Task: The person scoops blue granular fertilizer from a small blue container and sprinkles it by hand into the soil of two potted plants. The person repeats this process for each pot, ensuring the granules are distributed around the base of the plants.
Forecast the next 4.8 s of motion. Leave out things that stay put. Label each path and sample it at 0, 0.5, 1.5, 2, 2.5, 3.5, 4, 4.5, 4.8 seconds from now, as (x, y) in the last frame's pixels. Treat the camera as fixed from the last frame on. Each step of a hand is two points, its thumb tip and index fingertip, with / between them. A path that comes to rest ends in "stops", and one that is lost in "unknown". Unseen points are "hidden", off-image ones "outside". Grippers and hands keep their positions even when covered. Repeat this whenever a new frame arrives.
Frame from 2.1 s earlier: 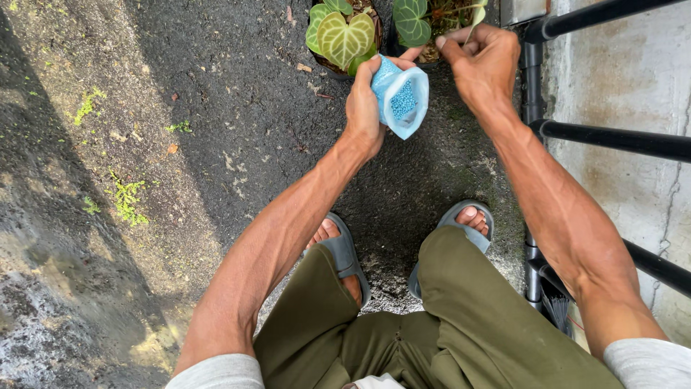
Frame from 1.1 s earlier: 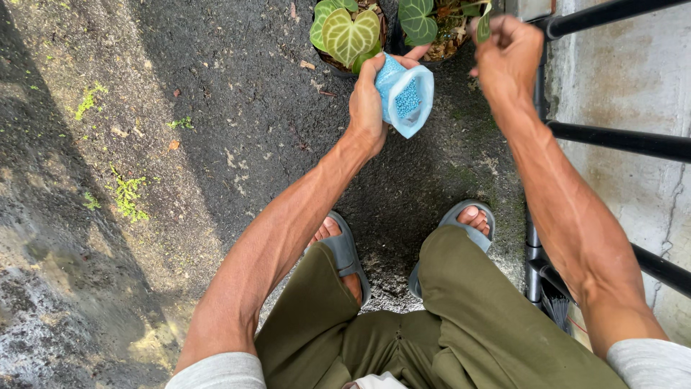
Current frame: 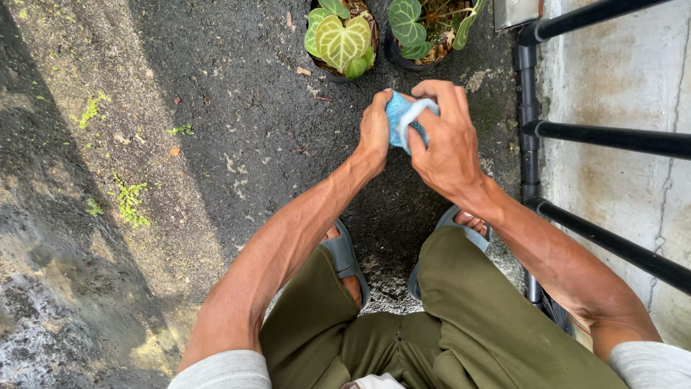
small blue plastic bag of fertilizer granules: (406, 120) (406, 125) (402, 121) (401, 123) (402, 123) (401, 122) (408, 120) (427, 98) (416, 77)
potted plant with dark green leaves: (428, 31) (428, 31) (428, 31) (429, 37) (446, 32) stops
left hand: (385, 94)/(411, 103) (378, 96)/(404, 106) (375, 91)/(404, 100) (374, 93)/(402, 103) (376, 93)/(405, 103) (382, 98)/(407, 107) (386, 92)/(414, 102) (406, 52)/(437, 71) (398, 32)/(428, 47)
right hand: (409, 129)/(407, 110) (440, 47)/(436, 50) (479, 20)/(469, 2) outside (460, 58)/(452, 58) (407, 140)/(404, 121) (413, 132)/(412, 118) (484, 61)/(487, 57) (475, 42)/(477, 40)

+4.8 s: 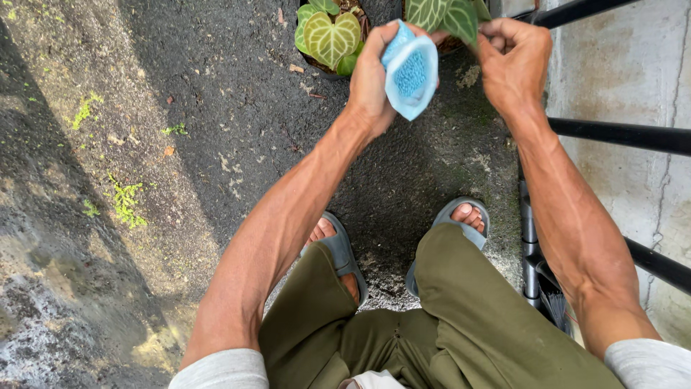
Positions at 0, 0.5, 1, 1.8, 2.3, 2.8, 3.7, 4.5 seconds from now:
small blue plastic bag of fertilizer granules: (409, 72) (393, 62) (394, 63) (396, 67) (397, 100) (401, 110) (407, 118) (403, 110)
potted plant with dark green leaves: (437, 22) (437, 22) (437, 22) (437, 22) (437, 22) (435, 25) (433, 34) (434, 35)
left hand: (391, 27)/(421, 42) (374, 16)/(410, 29) (373, 19)/(406, 29) (374, 28)/(405, 34) (375, 65)/(403, 79) (379, 75)/(404, 88) (383, 84)/(409, 98) (379, 77)/(405, 91)
right hand: (470, 36)/(472, 34) (449, 36)/(449, 32) (451, 44)/(471, 49) (476, 29)/(477, 25) (482, 27)/(482, 27) outside (476, 1)/(470, 17) (477, 5)/(467, 20)

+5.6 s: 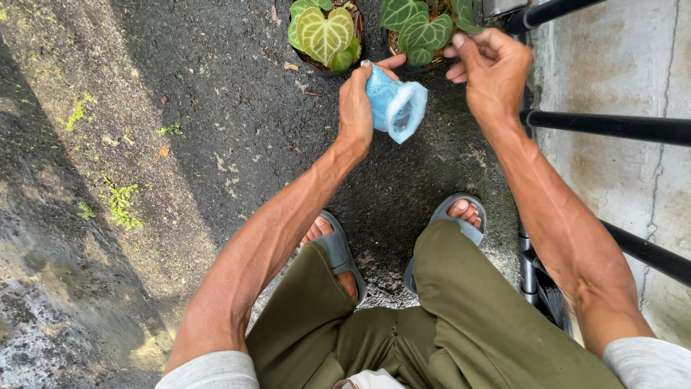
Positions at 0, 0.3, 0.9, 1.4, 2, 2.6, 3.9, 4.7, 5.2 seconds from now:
small blue plastic bag of fertilizer granules: (396, 105) (399, 116) (406, 114) (398, 106) (393, 92) (393, 92) (397, 96) (390, 109) (390, 117)
left hand: (363, 65)/(393, 83) (370, 75)/(400, 94) (376, 69)/(407, 92) (367, 65)/(398, 81) (365, 54)/(397, 65) (363, 54)/(397, 67) (366, 60)/(398, 73) (361, 73)/(391, 87) (364, 85)/(389, 98)
right hand: (458, 37)/(455, 41) (429, 57)/(429, 56) (434, 45)/(432, 46) (422, 57)/(425, 60) (421, 56)/(424, 50) (424, 51)/(430, 49) (468, 54)/(457, 50) (471, 12)/(468, 21) (454, 54)/(448, 65)

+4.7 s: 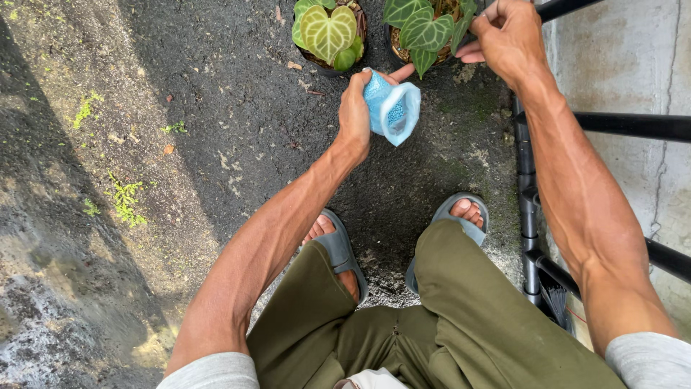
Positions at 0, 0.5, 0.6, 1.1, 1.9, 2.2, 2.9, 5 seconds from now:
small blue plastic bag of fertilizer granules: (393, 108) (394, 117) (394, 115) (399, 115) (429, 113) (440, 96) (417, 90) (413, 106)
left hand: (365, 73)/(394, 87) (367, 85)/(392, 97) (367, 83)/(393, 93) (381, 88)/(406, 99) (408, 72)/(440, 91) (417, 51)/(452, 71) (392, 49)/(428, 64) (387, 69)/(416, 84)
right hand: (475, 12)/(471, 21) (457, 53)/(451, 65) (457, 65)/(459, 68) (408, 131)/(406, 114) (474, 95)/(474, 91) (491, 65)/(490, 60) (457, 39)/(463, 37) unknown

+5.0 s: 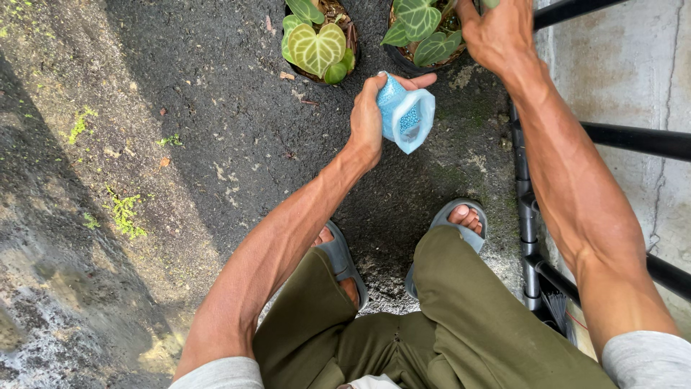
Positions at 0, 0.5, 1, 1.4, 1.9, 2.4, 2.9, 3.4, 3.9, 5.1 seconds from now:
small blue plastic bag of fertilizer granules: (407, 113) (407, 115) (405, 114) (397, 119) (393, 122) (378, 131) (375, 136) (385, 139) (395, 116) (376, 118)
potted plant with dark green leaves: (428, 33) (428, 33) (428, 33) (428, 33) (427, 2) outside hidden hidden hidden hidden
potted plant with light yellow-green leaves: (320, 45) (320, 45) (320, 45) (320, 45) (320, 45) (320, 45) (323, 45) (394, 43) (388, 47) (388, 47)
left hand: (380, 77)/(410, 91) (379, 77)/(411, 92) (377, 79)/(409, 93) (370, 84)/(401, 97) (365, 90)/(399, 101) (352, 101)/(383, 110) (349, 108)/(379, 118) (358, 106)/(388, 119) (365, 75)/(407, 83) (347, 80)/(388, 87)

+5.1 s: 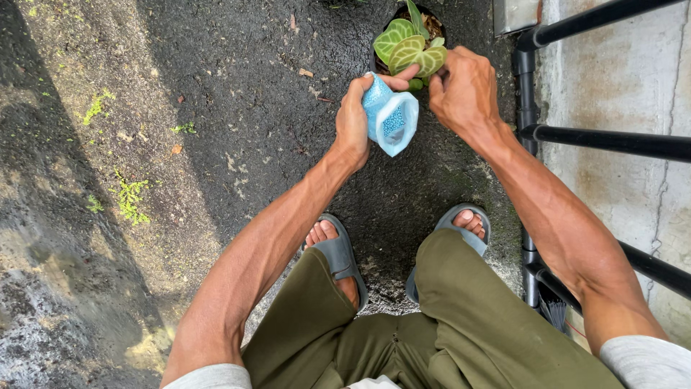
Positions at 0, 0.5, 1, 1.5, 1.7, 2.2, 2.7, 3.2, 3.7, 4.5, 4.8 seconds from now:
small blue plastic bag of fertilizer granules: (391, 117) (392, 118) (392, 118) (382, 123) (382, 129) (389, 134) (388, 133) (392, 129) (395, 129) (418, 123) (399, 121)
potted plant with light yellow-green leaves: (410, 48) (410, 48) (410, 48) (410, 48) (408, 49) (430, 41) (418, 40) stops
small green leaf with stem: hidden hidden (432, 85) (456, 126) stops
left hand: (366, 78)/(404, 88) (368, 79)/(406, 91) (367, 79)/(404, 90) (358, 89)/(390, 99) (358, 95)/(390, 106) (366, 99)/(396, 111) (366, 102)/(396, 112) (368, 97)/(395, 108) (378, 101)/(404, 112) (396, 89)/(423, 74) (380, 86)/(406, 61)
right hand: (442, 76)/(436, 74) (443, 79)/(435, 74) (445, 83)/(439, 74) (435, 81)/(439, 86) (436, 73)/(435, 76) (462, 63)/(458, 70) (443, 61)/(443, 68) (426, 126)/(426, 119) (403, 144)/(397, 122) (442, 115)/(446, 110) (443, 76)/(446, 71)

